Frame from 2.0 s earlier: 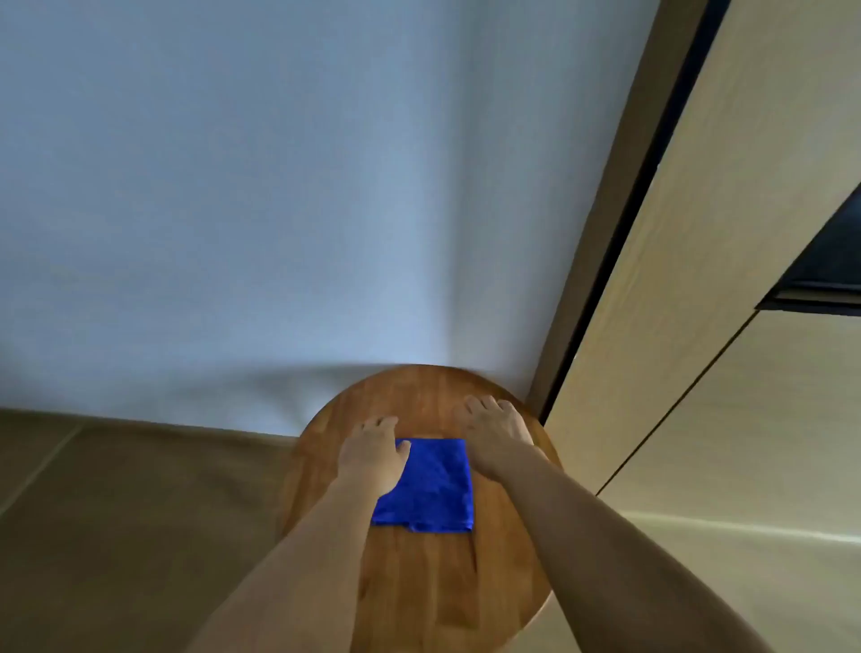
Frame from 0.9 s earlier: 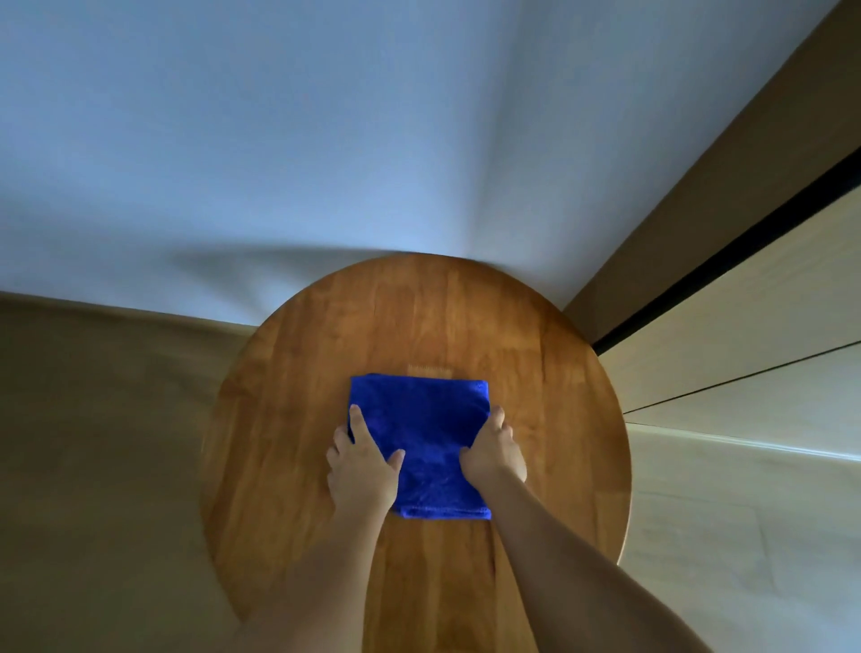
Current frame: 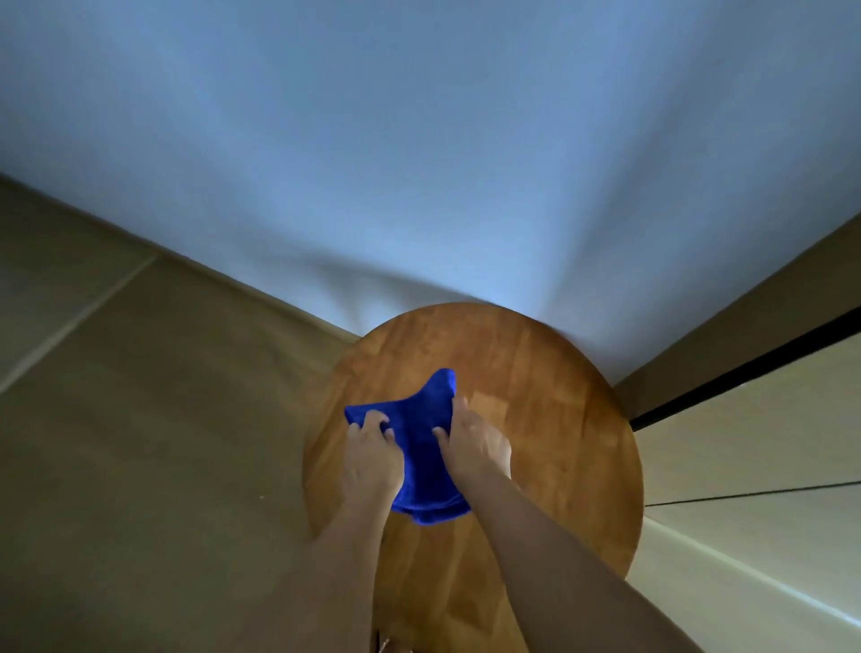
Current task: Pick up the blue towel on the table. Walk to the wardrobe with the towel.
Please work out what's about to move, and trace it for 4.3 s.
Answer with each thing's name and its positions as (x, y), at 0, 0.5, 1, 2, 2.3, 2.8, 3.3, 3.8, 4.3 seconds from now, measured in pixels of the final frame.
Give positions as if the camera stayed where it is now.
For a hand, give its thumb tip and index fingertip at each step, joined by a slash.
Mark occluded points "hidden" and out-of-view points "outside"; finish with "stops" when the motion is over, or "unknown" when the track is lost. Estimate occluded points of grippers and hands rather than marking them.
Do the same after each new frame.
blue towel: (418, 446) (247, 478) outside outside outside outside outside outside outside
left hand: (379, 424)/(381, 419) (179, 481)/(182, 453) outside outside outside outside outside outside outside
right hand: (439, 420)/(455, 394) (273, 439)/(268, 418) outside outside outside outside outside outside outside

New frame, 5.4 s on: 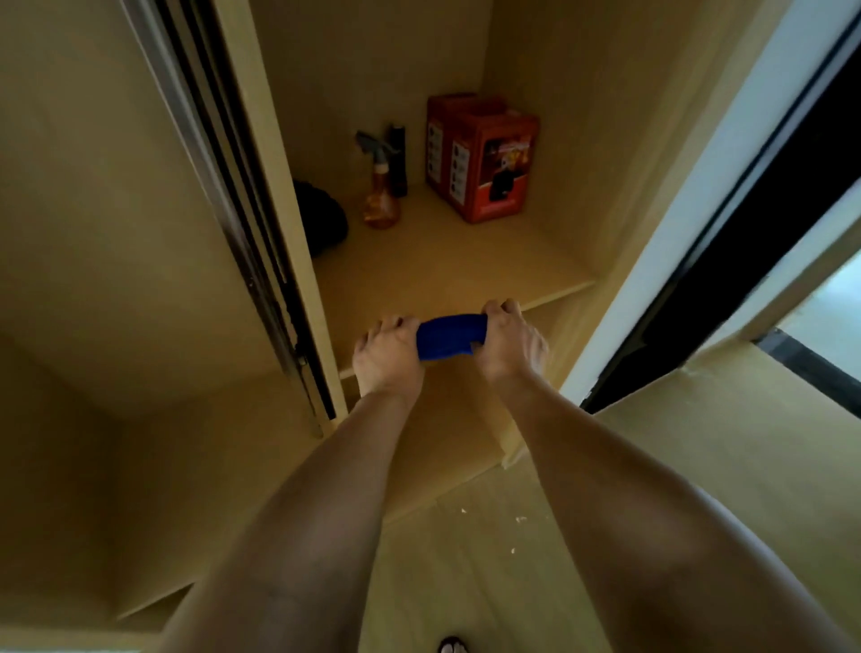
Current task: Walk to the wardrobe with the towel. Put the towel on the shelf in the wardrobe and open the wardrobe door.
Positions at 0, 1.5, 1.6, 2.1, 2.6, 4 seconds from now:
blue towel: (449, 337) (425, 294) stops
framed pull-out mirror: (222, 202) (215, 157) (210, 148) (219, 150) (223, 156) (271, 286)
left hand: (405, 349)/(416, 324) (364, 348)/(359, 334) (341, 354)/(336, 347) (275, 354)/(265, 338) (272, 363)/(265, 334) (347, 594)/(345, 564)
right hand: (477, 339)/(484, 313) (366, 315)/(362, 328) (342, 325)/(341, 338) (271, 321)/(275, 274) (262, 319)/(275, 301) (333, 528)/(347, 509)

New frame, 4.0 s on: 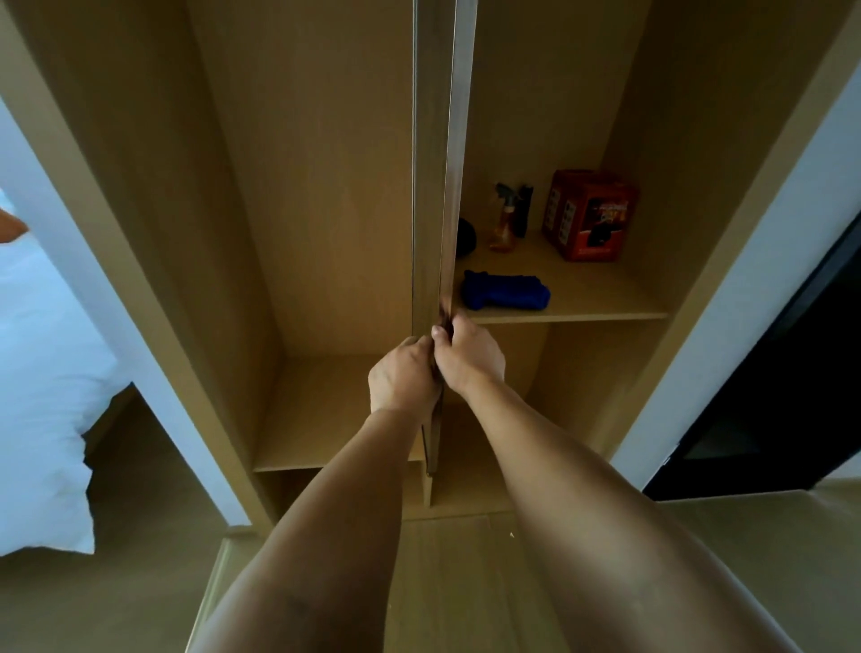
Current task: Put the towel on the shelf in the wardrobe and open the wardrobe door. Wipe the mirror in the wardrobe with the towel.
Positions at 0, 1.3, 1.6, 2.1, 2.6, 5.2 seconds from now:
blue towel: (504, 291) (504, 291) (504, 291) hidden hidden (534, 363)
framed pull-out mirror: (439, 215) (488, 205) (456, 199) (442, 182) (427, 177) (420, 165)
left hand: (434, 354)/(435, 347) (441, 359)/(448, 360) (411, 343)/(415, 338) (356, 312)/(322, 278) (352, 308)/(319, 266) unknown
right hand: (437, 321)/(443, 326) (515, 308)/(514, 320) (536, 296)/(536, 310) (548, 280)/(547, 294) (518, 271)/(533, 267) (548, 351)/(550, 366)

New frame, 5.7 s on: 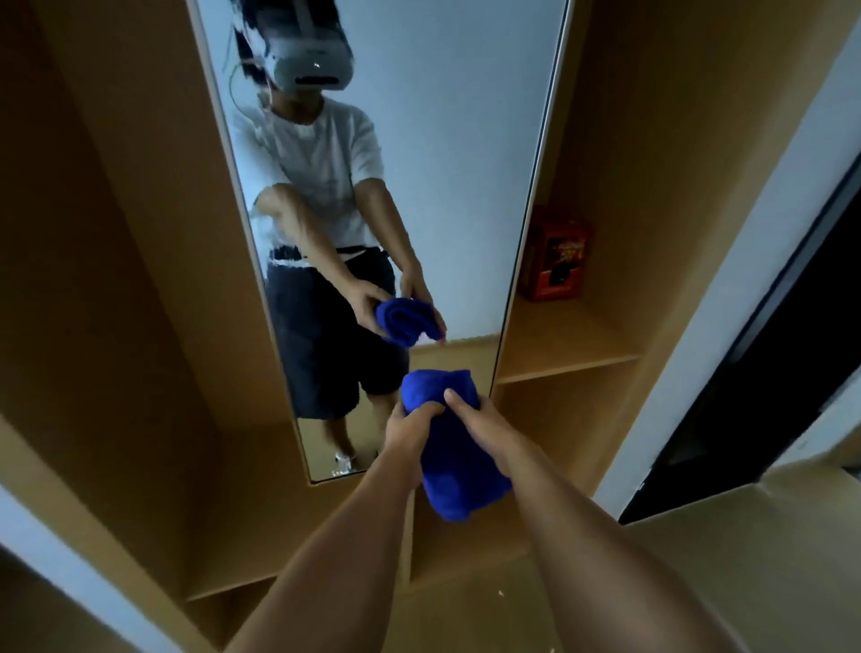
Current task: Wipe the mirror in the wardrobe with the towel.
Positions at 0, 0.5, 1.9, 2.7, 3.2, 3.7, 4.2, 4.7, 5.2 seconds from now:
blue towel: (452, 444) (421, 394) outside outside outside outside outside outside outside
framed pull-out mirror: (386, 229) (386, 229) (399, 91) (410, 9) outside outside outside outside outside
left hand: (443, 406)/(427, 400) (406, 336)/(392, 355) outside/(200, 10) outside outside outside outside outside outside
right hand: (443, 386)/(463, 396) (406, 359)/(403, 364) outside outside outside outside outside outside outside

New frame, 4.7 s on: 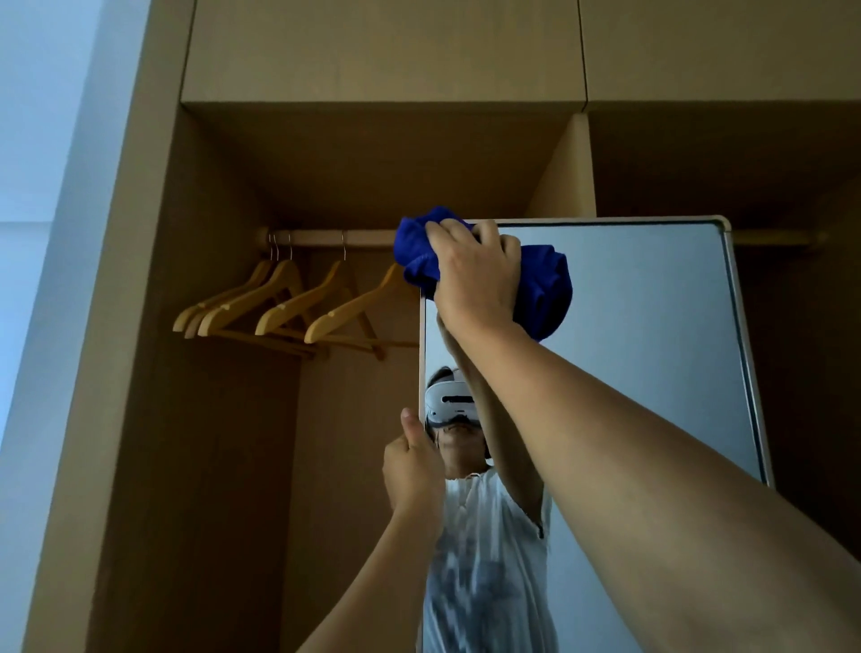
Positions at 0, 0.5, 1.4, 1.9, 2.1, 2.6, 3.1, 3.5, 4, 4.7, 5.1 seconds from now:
blue towel: (483, 273) (529, 275) (551, 276) (562, 277) (590, 279) (677, 293) (720, 294) (729, 306) (730, 362) (580, 365) (613, 320)
framed pull-out mirror: (592, 438) (588, 443) (582, 451) (578, 445) (576, 446) (575, 448) (573, 444) (572, 446) (571, 454) (574, 466) (574, 465)
right hand: (443, 263)/(437, 219) (489, 264)/(489, 219) (511, 277)/(509, 223) (518, 280)/(518, 233) (548, 276)/(549, 229) (633, 270)/(656, 241) (688, 272)/(706, 239) (694, 282)/(719, 256) (695, 341)/(730, 292) (542, 372)/(535, 315) (571, 324)/(577, 262)

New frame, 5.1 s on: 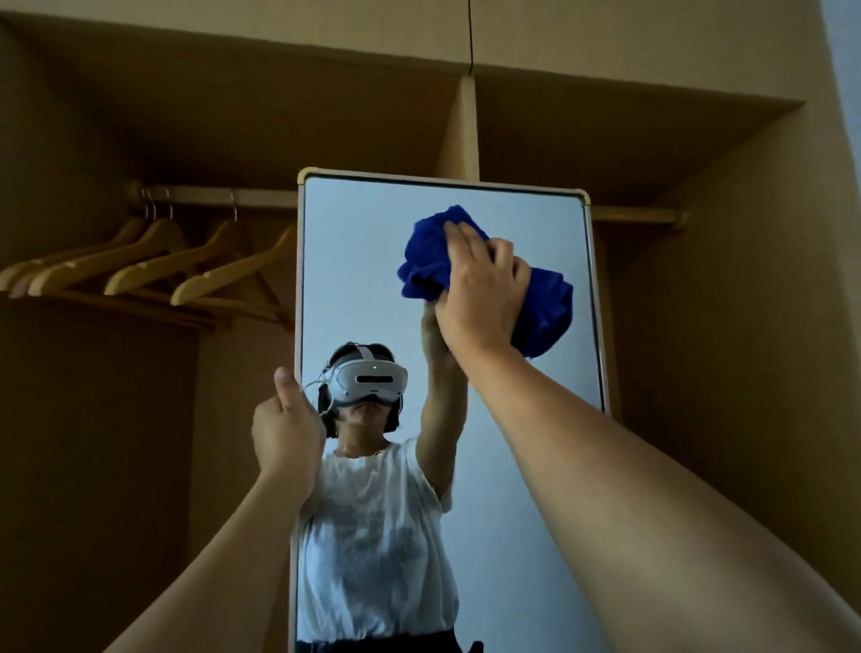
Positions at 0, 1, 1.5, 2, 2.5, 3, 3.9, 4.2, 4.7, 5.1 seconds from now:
blue towel: (486, 280) (381, 306) (379, 334) (381, 387) (430, 329) (457, 368) (519, 356) (523, 381) (553, 366) (581, 422)
framed pull-out mirror: (451, 417) (457, 425) (460, 427) (460, 443) (460, 437) (455, 441) (453, 446) (453, 448) (452, 453) (449, 458)
left hand: (274, 366)/(308, 410) (277, 369)/(306, 413) (284, 398)/(307, 439) (282, 405)/(313, 431) (277, 399)/(309, 430) (272, 401)/(308, 431) (277, 401)/(306, 437) (278, 422)/(311, 450) (275, 442)/(305, 476) (274, 444)/(301, 480)
right hand: (449, 284)/(452, 223) (338, 325)/(322, 266) (346, 349)/(317, 303) (342, 410)/(318, 363) (399, 348)/(372, 298) (419, 389)/(404, 339) (482, 367)/(484, 310) (487, 393)/(495, 336) (525, 363)/(541, 309) (559, 411)/(591, 365)

